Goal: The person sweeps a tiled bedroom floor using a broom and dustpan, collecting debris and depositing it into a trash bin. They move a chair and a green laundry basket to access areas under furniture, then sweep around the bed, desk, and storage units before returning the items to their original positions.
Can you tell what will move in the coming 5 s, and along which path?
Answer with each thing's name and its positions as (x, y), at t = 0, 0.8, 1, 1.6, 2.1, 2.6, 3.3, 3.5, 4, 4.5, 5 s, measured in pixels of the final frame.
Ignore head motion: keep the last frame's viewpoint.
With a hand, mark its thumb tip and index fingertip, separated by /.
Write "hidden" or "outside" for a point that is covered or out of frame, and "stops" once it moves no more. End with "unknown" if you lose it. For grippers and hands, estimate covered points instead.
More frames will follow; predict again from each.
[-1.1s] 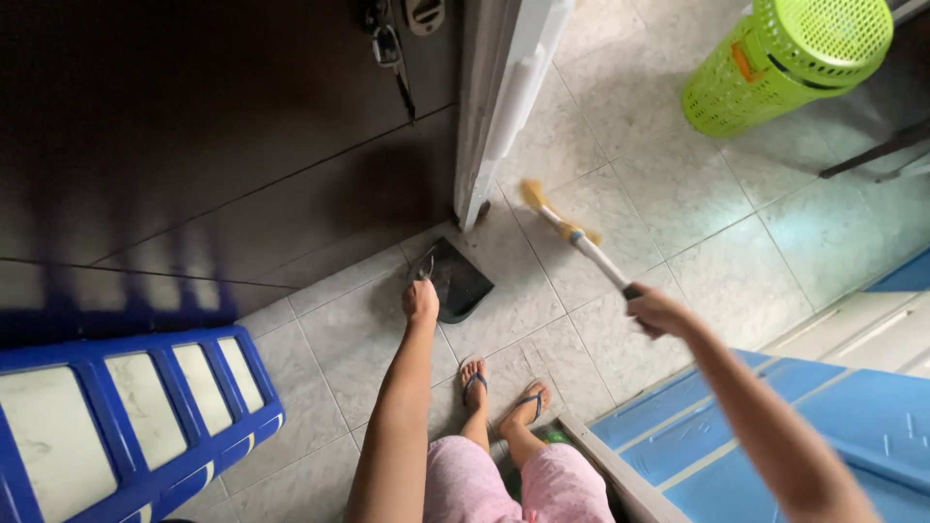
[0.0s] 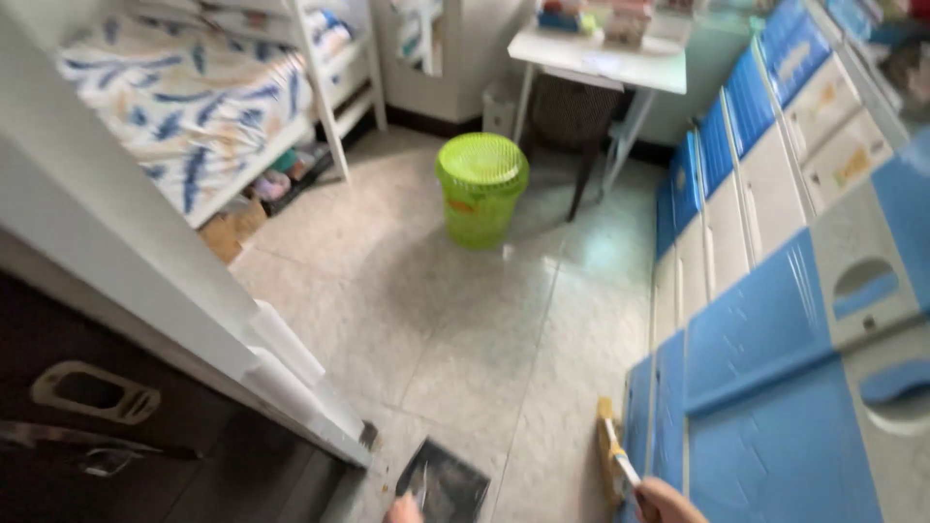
broom with white handle and straw bristles: (616, 453) (575, 336) (591, 291) (463, 305) (422, 204) (353, 275) (215, 216) (213, 246) (292, 244) (335, 232) (307, 297)
black dustpan: (442, 485) (460, 401) (455, 368) (427, 351) (375, 334) (350, 334) (279, 302) (277, 301) (294, 295) (322, 316) (285, 314)
left hand: (411, 500)/(419, 503) (427, 437)/(425, 440) (426, 401)/(427, 406) (407, 377)/(412, 378) (382, 360)/(383, 365) (360, 350)/(362, 354) (298, 314)/(303, 318) (289, 311)/(293, 314) (297, 313)/(297, 318) (292, 341)/(294, 345) (304, 318)/(270, 329)
right hand: (641, 483)/(646, 506) (647, 411)/(639, 396) (613, 342)/(614, 335) (536, 311)/(522, 313) (467, 232)/(464, 228) (418, 254)/(409, 265) (260, 225)/(259, 224) (269, 236)/(255, 239) (339, 205)/(329, 216) (356, 245)/(357, 244) (289, 311)/(301, 315)

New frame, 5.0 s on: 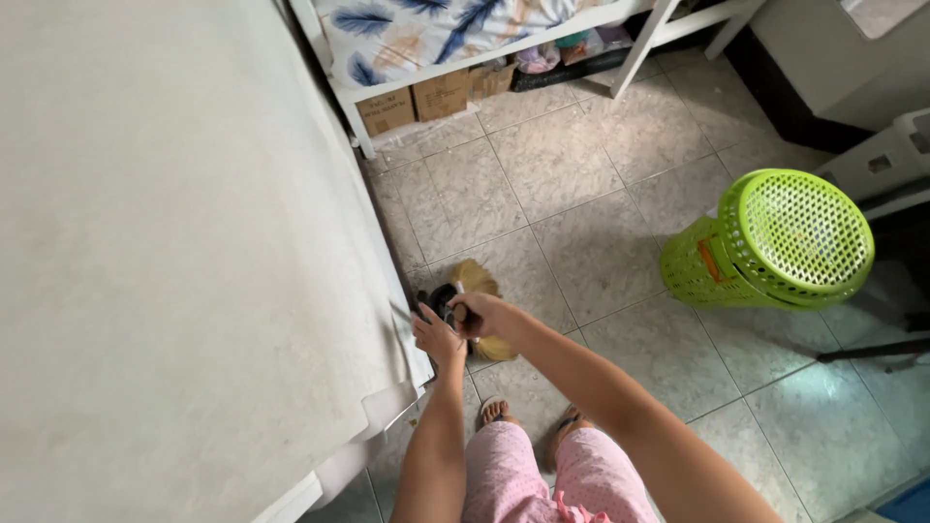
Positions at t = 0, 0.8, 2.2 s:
black dustpan: (442, 302) (450, 343) hidden
green lidded laundry basket: (773, 241) (773, 241) (744, 243)
left hand: (455, 320)/(420, 307) (422, 324)/(404, 343) (773, 229)/(733, 207)
right hand: (447, 305)/(455, 314) (448, 323)/(452, 303) (837, 262)/(819, 291)

